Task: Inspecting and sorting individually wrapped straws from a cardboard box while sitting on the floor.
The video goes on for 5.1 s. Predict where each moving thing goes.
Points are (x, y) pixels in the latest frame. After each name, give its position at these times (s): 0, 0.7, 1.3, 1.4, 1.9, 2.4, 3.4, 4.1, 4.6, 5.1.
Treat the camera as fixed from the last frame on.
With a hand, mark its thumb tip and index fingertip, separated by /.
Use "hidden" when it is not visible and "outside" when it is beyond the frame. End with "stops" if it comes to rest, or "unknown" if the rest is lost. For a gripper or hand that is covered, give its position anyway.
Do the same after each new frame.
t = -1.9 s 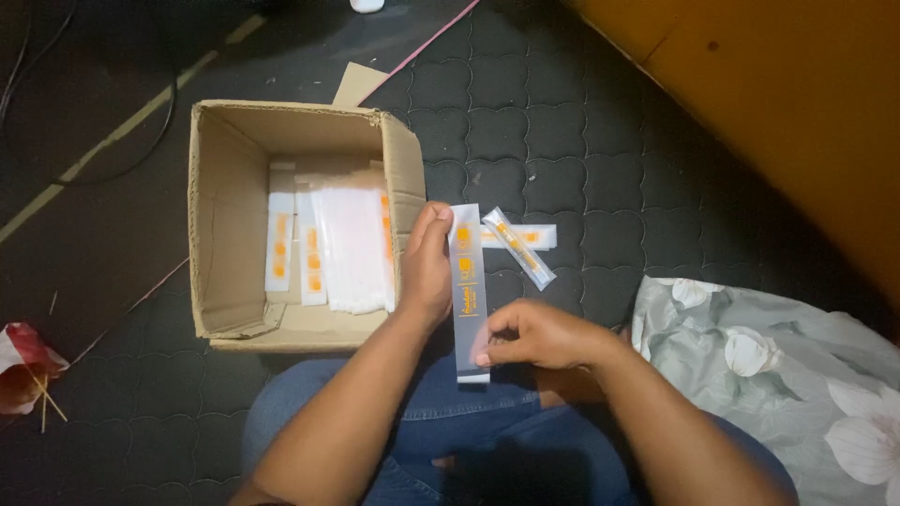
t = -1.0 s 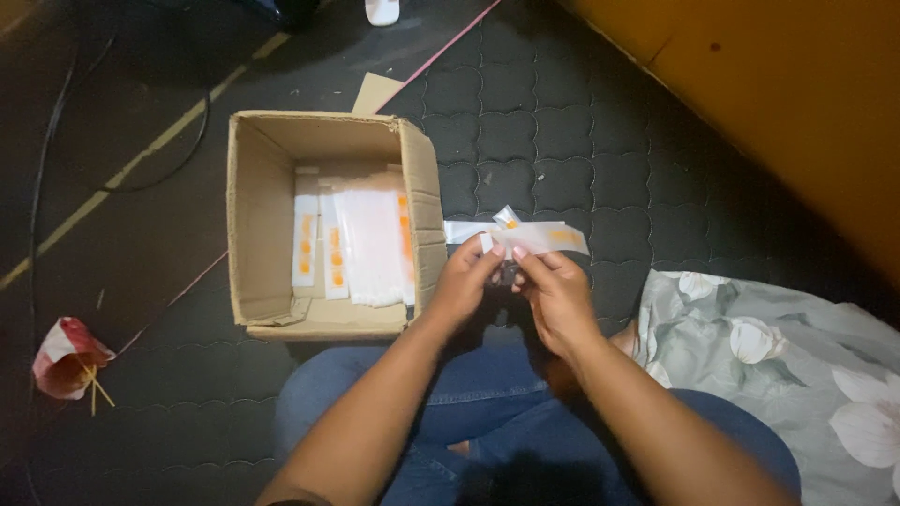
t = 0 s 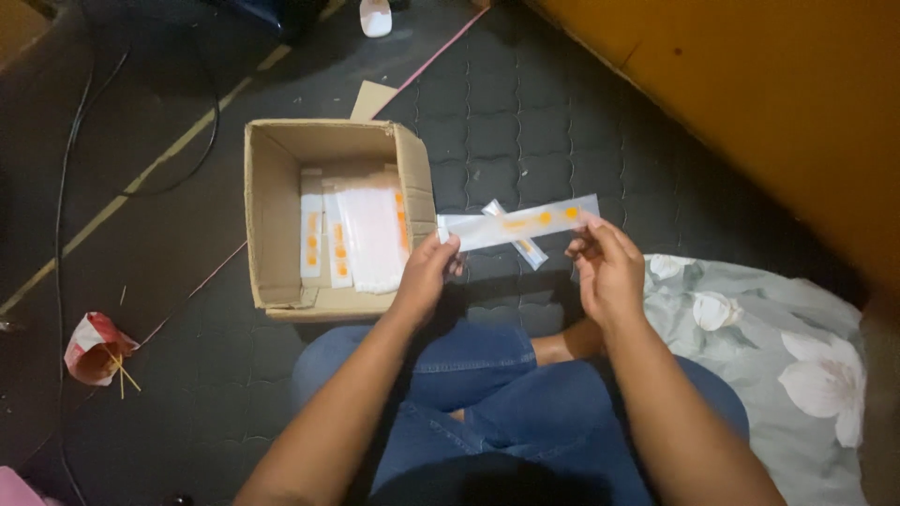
clear plastic sleeve with orange print: (519, 224) (499, 207) (517, 202) (519, 211) (521, 213) (498, 200) (479, 230) (470, 230) (455, 242) (456, 243)
left hand: (457, 234)/(461, 253) (435, 210)/(454, 212) (460, 220)/(478, 210) (461, 224)/(484, 214) (481, 219)/(481, 229) (445, 207)/(448, 217) (463, 213)/(472, 214) (465, 206)/(467, 220) (440, 197)/(447, 212) (440, 197)/(445, 212)
right hand: (598, 222)/(591, 217) (569, 212)/(564, 205) (514, 210)/(495, 218) (501, 219)/(496, 227) (494, 221)/(498, 224) (522, 206)/(525, 208) (494, 217)/(493, 209) (477, 236)/(478, 238) (468, 293)/(467, 290) (468, 314)/(468, 310)

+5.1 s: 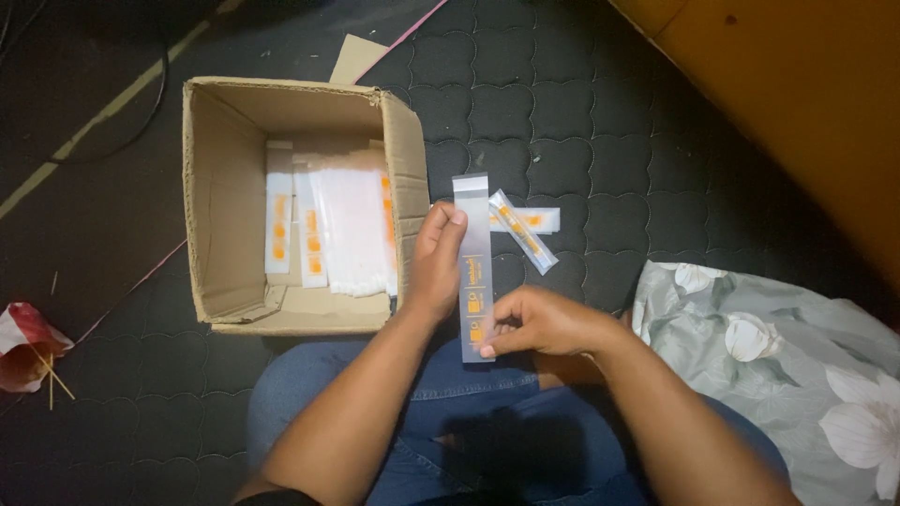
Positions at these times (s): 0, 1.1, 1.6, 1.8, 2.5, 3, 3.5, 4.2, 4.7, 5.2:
clear plastic sleeve with orange print: (474, 268) (557, 212) (549, 196) (550, 194) (546, 195) (509, 259) (517, 263) (476, 300) (487, 269) (552, 225)
left hand: (457, 211)/(463, 230) (483, 230)/(483, 245) (450, 211)/(458, 226) (452, 209)/(460, 224) (448, 207)/(459, 220) (497, 247)/(495, 261) (502, 243)/(501, 260) (450, 209)/(457, 228) (459, 206)/(472, 226) (512, 247)/(509, 261)
right hand: (486, 358)/(485, 350) (555, 220)/(555, 224) (615, 202)/(606, 198) (616, 201)/(608, 197) (609, 202)/(603, 198) (523, 246)/(518, 238) (525, 236)/(519, 250) (486, 351)/(485, 348) (482, 312)/(476, 311) (514, 240)/(518, 238)

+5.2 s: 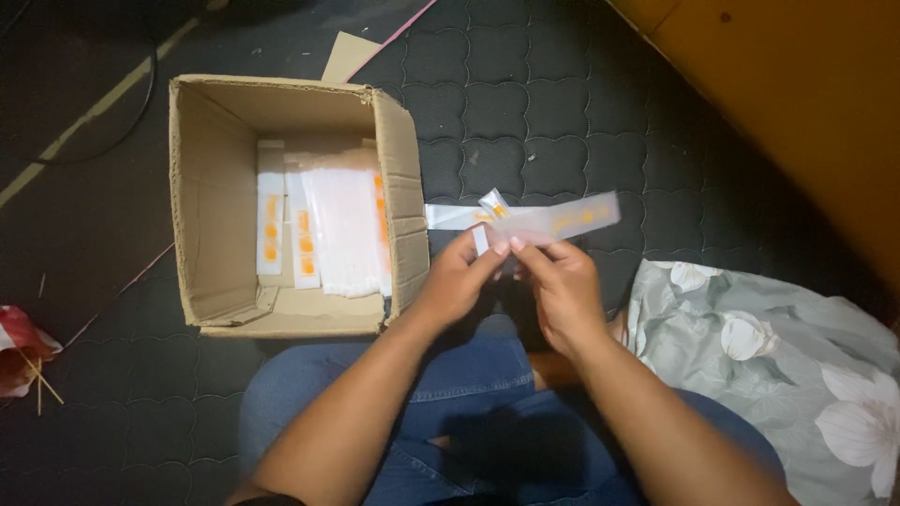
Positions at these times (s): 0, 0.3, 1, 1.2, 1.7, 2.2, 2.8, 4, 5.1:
clear plastic sleeve with orange print: (546, 225) (553, 216) (527, 201) (528, 198) (533, 195) (544, 219) (542, 228) (505, 216) (478, 262)
left hand: (506, 248)/(503, 262) (484, 231)/(482, 251) (448, 210)/(458, 236) (447, 206)/(466, 224) (454, 205)/(468, 196) (492, 237)/(503, 226) (504, 245)/(504, 251) (443, 202)/(456, 211) (461, 214)/(466, 230)
right hand: (508, 241)/(512, 239) (540, 223)/(542, 224) (619, 196)/(617, 187) (620, 197)/(615, 188) (626, 196)/(618, 191) (547, 223)/(528, 228) (512, 238)/(518, 237) (591, 209)/(608, 190) (491, 276)/(487, 284)

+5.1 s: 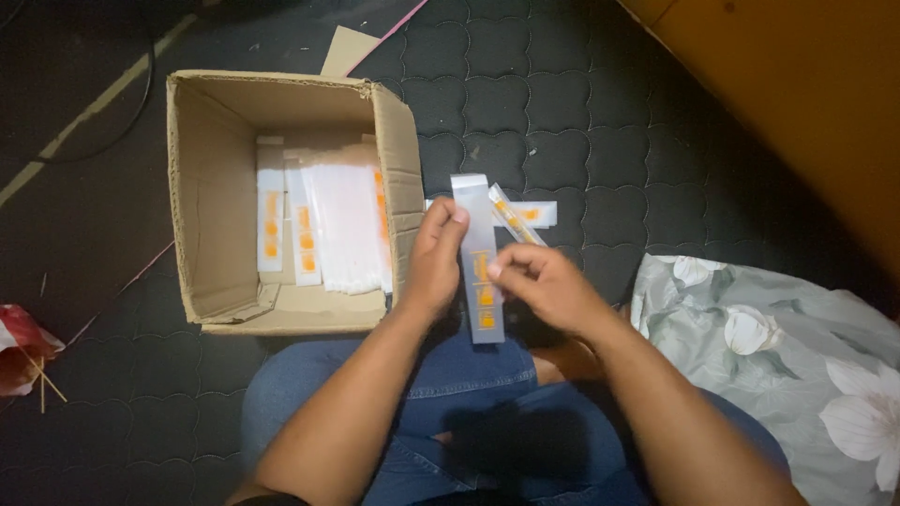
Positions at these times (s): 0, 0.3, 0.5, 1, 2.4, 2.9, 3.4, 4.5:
clear plastic sleeve with orange print: (478, 259) (463, 259) (466, 259) (525, 226) (545, 187) (520, 230) (497, 273) (489, 266)
left hand: (462, 210)/(466, 226) (439, 198)/(447, 217) (439, 199)/(451, 219) (495, 233)/(498, 237) (441, 204)/(452, 215) (452, 207)/(466, 221) (481, 231)/(485, 243) (451, 202)/(477, 224)
right hand: (492, 272)/(487, 281) (492, 348)/(486, 350) (490, 350)/(484, 350) (511, 239)/(510, 255) (624, 193)/(612, 198) (584, 208)/(609, 177) (503, 255)/(502, 268) (479, 295)/(477, 299)

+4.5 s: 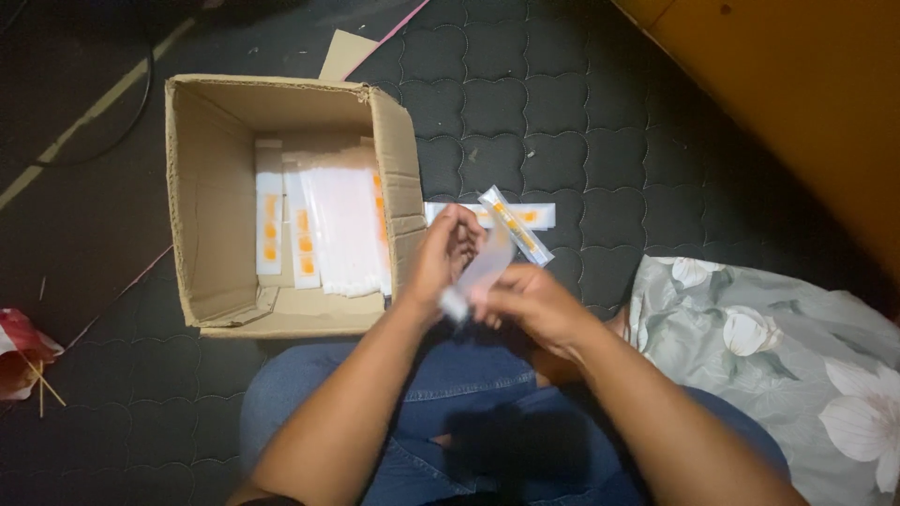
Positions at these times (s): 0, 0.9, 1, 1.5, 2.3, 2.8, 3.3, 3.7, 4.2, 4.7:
clear plastic sleeve with orange print: (487, 267) (527, 198) (522, 196) (510, 205) (496, 219) stops
short wrapped packet with orange print: (515, 226) (515, 226) (515, 226) (515, 226) (515, 226) (535, 247) (513, 233) (490, 239) (536, 242) (536, 242)
clear plastic sleeve with orange print: (269, 209) (269, 209) (269, 209) (269, 209) (269, 209) (269, 209) (269, 209) (269, 209) (276, 162) (270, 164)
left hand: (449, 203)/(475, 226) (433, 208)/(442, 233) (425, 206)/(431, 233) (439, 223)/(434, 219) (502, 275)/(478, 230) (499, 275)/(481, 230) (499, 274)/(482, 230) (425, 222)/(436, 214) (288, 201)/(286, 202) (264, 199)/(272, 198)
right hand: (477, 296)/(476, 300) (589, 204)/(591, 203) (598, 200)/(602, 194) (566, 213)/(572, 205) (544, 228)/(556, 217) (549, 258)/(561, 225) (536, 256)/(542, 218) (484, 222)/(489, 211) (327, 236)/(323, 229) (357, 233)/(341, 232)

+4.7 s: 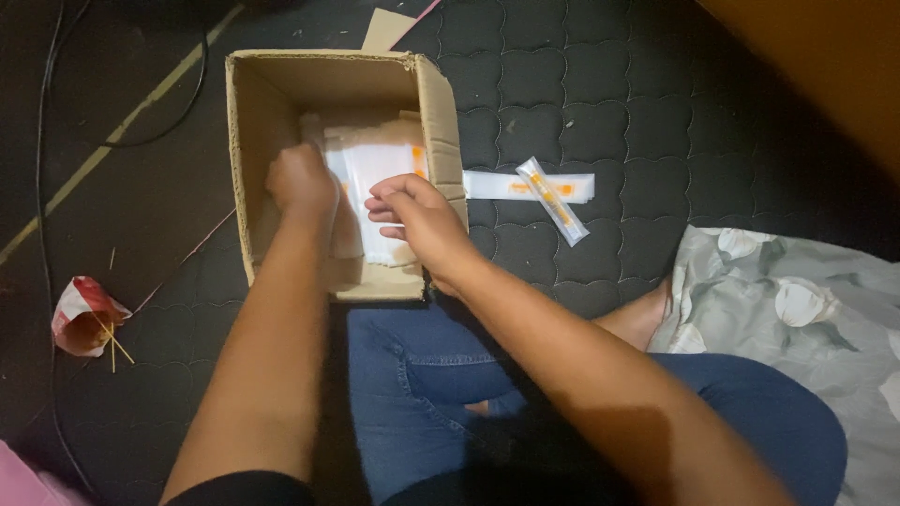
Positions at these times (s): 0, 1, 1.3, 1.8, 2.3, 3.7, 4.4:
clear plastic sleeve with orange print: (312, 138) (636, 192) (576, 194) (595, 195) (550, 161) (548, 155) (568, 231)
left hand: (306, 170)/(313, 170) (540, 203)/(556, 220) (554, 201)/(548, 214) (554, 199)/(550, 205) (479, 167)/(484, 174) (471, 156)/(489, 157) (559, 197)/(561, 210)
right hand: (391, 193)/(375, 194) (582, 203)/(574, 205) (558, 199)/(556, 205) (560, 200)/(563, 202) (644, 169)/(641, 166) (637, 172)/(631, 165) (577, 194)/(567, 209)

